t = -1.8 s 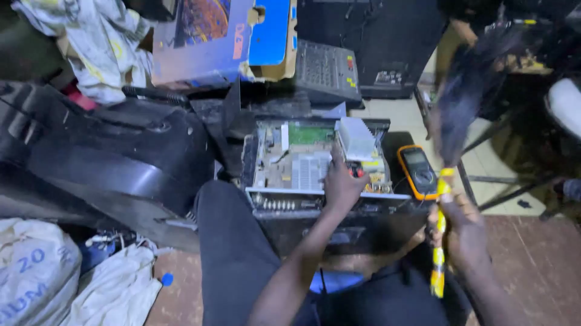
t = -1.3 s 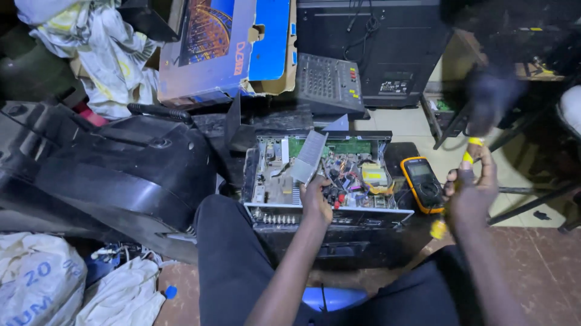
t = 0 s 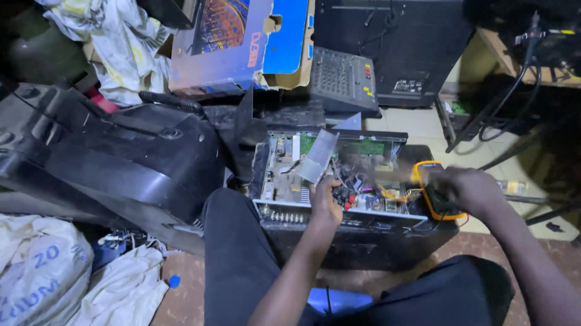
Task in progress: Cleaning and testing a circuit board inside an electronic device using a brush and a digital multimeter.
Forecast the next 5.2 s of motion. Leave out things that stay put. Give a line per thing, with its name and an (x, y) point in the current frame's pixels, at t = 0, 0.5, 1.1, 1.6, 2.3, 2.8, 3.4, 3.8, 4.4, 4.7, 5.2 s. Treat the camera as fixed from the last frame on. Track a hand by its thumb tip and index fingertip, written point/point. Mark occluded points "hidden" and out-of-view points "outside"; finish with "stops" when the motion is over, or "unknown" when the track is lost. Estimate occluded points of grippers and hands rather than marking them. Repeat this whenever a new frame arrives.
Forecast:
yellow-handled brush: (419, 178) (485, 134) (473, 141) (414, 181) (404, 186) stops
green circuit board with heatsink: (339, 177) (340, 174) (338, 178) (336, 179) (336, 173) (353, 156) (344, 156) (346, 158) (349, 153) stops
orange digital multimeter: (438, 192) (438, 192) (438, 192) (438, 192) (438, 192) (431, 183) stops
left hand: (341, 186)/(318, 175) (342, 184)/(315, 178) (343, 181)/(323, 171) (323, 208)/(314, 196) (324, 190)/(335, 171) (343, 166)/(347, 149) (343, 145)/(348, 122) (347, 140)/(342, 127) (346, 145)/(347, 110) (336, 149)/(323, 120) (334, 151)/(328, 127)
right hand: (450, 192)/(444, 179) (485, 151)/(491, 134) (476, 160)/(485, 141) (418, 196)/(417, 195) (442, 200)/(460, 193) (436, 197)/(456, 188) (414, 198)/(452, 186) (418, 200)/(452, 187) (418, 197)/(450, 187) (417, 196)/(451, 186) (383, 144)/(380, 142)

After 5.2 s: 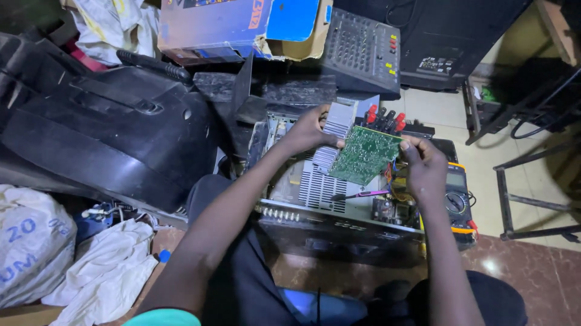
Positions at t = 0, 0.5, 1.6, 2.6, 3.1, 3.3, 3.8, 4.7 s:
orange digital multimeter: (455, 195) (455, 195) (455, 195) (455, 195) (449, 190) (449, 187) (466, 167) (327, 166)
red test lead: (472, 226) (472, 226) (472, 226) (472, 226) (472, 226) (472, 226) (445, 218) (402, 205)
black test lead: hidden hidden hidden (337, 198) (296, 163) (290, 153) (325, 149) (350, 217)
left hand: (343, 147)/(339, 115) (353, 144)/(343, 117) (366, 208)/(369, 177) (315, 167)/(330, 168) (294, 153)/(303, 173) (296, 154)/(303, 176) (319, 162)/(327, 169) (317, 147)/(316, 152)
right hand: (405, 143)/(401, 139) (409, 134)/(405, 137) (465, 198)/(464, 190) (377, 204)/(360, 196) (426, 194)/(453, 188) (425, 196)/(458, 191) (435, 174)/(487, 160) (415, 225)/(410, 208)

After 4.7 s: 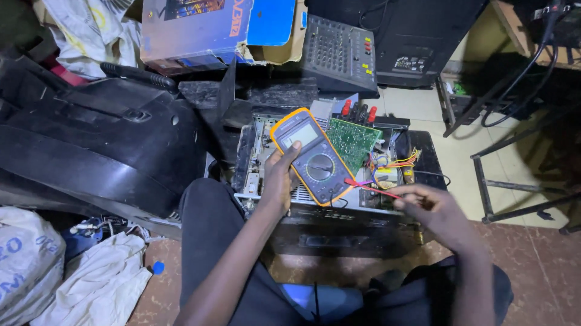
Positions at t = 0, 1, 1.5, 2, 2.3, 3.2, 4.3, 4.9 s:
green circuit board with heatsink: (347, 143) (347, 143) (347, 143) (347, 143) (347, 143) (345, 146) (345, 159) (340, 175)
orange digital multimeter: (313, 157) (297, 174) (295, 174) (290, 181) stops
red test lead: (386, 192) (449, 133) (438, 137) (428, 143) (389, 162) (393, 162) (390, 169) (422, 202)
black test lead: (338, 205) (339, 198) (340, 195) (285, 154) (292, 154) (319, 145) (328, 172) (324, 192)
left hand: (303, 141)/(302, 146) (293, 170)/(274, 164) (273, 171)/(275, 179) (280, 162)/(288, 163) (292, 160)/(294, 154) (332, 141)/(331, 128) (348, 167)/(326, 152) (337, 204)/(327, 187)
right hand: (399, 209)/(393, 193) (437, 137)/(427, 131) (433, 141)/(415, 136) (424, 143)/(410, 141) (390, 176)/(375, 159) (391, 152)/(385, 146) (370, 168)/(376, 161) (367, 199)/(374, 194)

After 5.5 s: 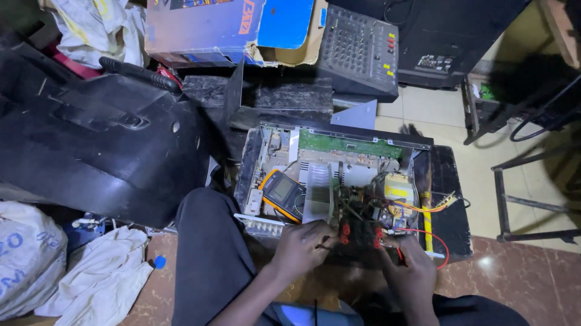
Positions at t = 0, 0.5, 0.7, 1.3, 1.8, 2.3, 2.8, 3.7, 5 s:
green circuit board with heatsink: (350, 208) (355, 200) (353, 194) (366, 182) (364, 183) (362, 195) (356, 212) (351, 236) (351, 236)
orange digital multimeter: (290, 197) (290, 197) (290, 197) (290, 197) (290, 197) (290, 197) (290, 197) (296, 201) (336, 172)
red test lead: (422, 234) (431, 225) (444, 250) (453, 259) (436, 243) (443, 269) (431, 293) outside outside
black test lead: (322, 245) hidden hidden hidden (314, 174) hidden hidden hidden (323, 273)
left hand: (327, 241)/(334, 233) (324, 225)/(308, 176) (316, 206)/(319, 162) (354, 146)/(343, 109) (328, 175)/(319, 157) (328, 198)/(317, 169) (360, 183)/(363, 179) (286, 168)/(284, 164) (317, 181)/(332, 184)
right hand: (377, 245)/(385, 244) (380, 237)/(389, 234) (387, 218)/(389, 205) (408, 161)/(415, 165) (410, 154)/(419, 158) (405, 159)/(417, 162) (397, 167)/(411, 160) (342, 202)/(340, 191) (337, 192)/(371, 170)

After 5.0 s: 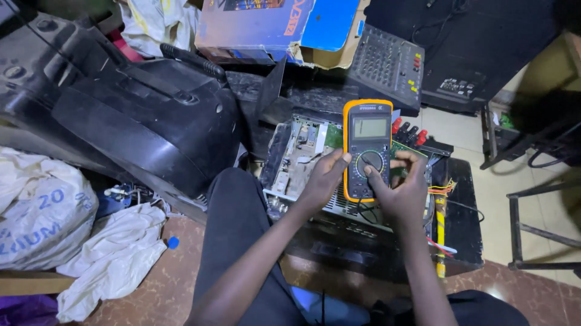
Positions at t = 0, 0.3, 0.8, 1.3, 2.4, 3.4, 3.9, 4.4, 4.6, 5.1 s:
orange digital multimeter: (367, 151) (365, 154) (365, 151) (366, 148) (375, 156) (385, 153) (389, 157) (383, 158) (382, 159) (341, 161)
left hand: (351, 153)/(363, 159) (352, 159)/(354, 161) (351, 155)/(353, 157) (351, 157)/(365, 155) (359, 158)/(368, 149) (363, 151)/(379, 149) (370, 156)/(382, 162) (363, 155)/(375, 158) (363, 161)/(374, 161) (328, 163)/(327, 168)
right hand: (364, 172)/(397, 157) (356, 169)/(369, 171) (361, 161)/(369, 174) (383, 167)/(384, 167) (366, 171)/(375, 169) (376, 167)/(380, 168) (378, 172)/(384, 173) (371, 173)/(377, 171) (370, 171)/(376, 171) (413, 206)/(417, 182)

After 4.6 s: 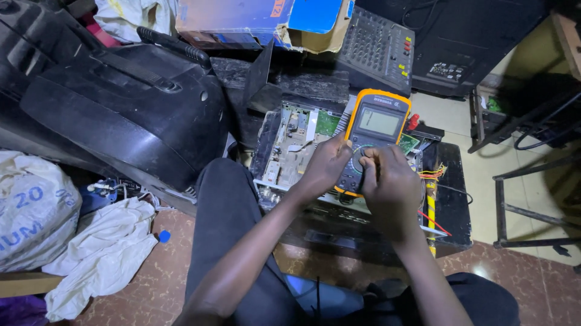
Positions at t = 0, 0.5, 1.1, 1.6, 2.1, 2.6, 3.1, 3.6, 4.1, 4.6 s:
orange digital multimeter: (372, 145) (331, 148) (317, 151) (315, 155) (318, 159) stops
red test lead: (436, 224) (436, 224) (436, 224) (436, 224) (436, 224) (436, 224) (436, 224) (436, 224) (457, 251) (358, 186)
black test lead: (347, 201) hidden hidden hidden hidden hidden hidden hidden (315, 166) (334, 169)
left hand: (353, 148)/(365, 147) (318, 151)/(317, 157) (316, 149)/(307, 153) (319, 167)/(303, 156) (305, 161)/(301, 162) (303, 163)/(304, 162) (326, 177)/(338, 183) (310, 164)/(315, 155) (314, 164)/(321, 151) (338, 171)/(346, 165)
right hand: (360, 158)/(367, 157) (404, 191)/(407, 168) (393, 204)/(405, 183) (387, 205)/(394, 185) (407, 195)/(426, 176) (384, 189)/(393, 171) (421, 205)/(443, 186) (520, 212)/(553, 204) (453, 254)/(454, 256) (372, 198)/(364, 181)

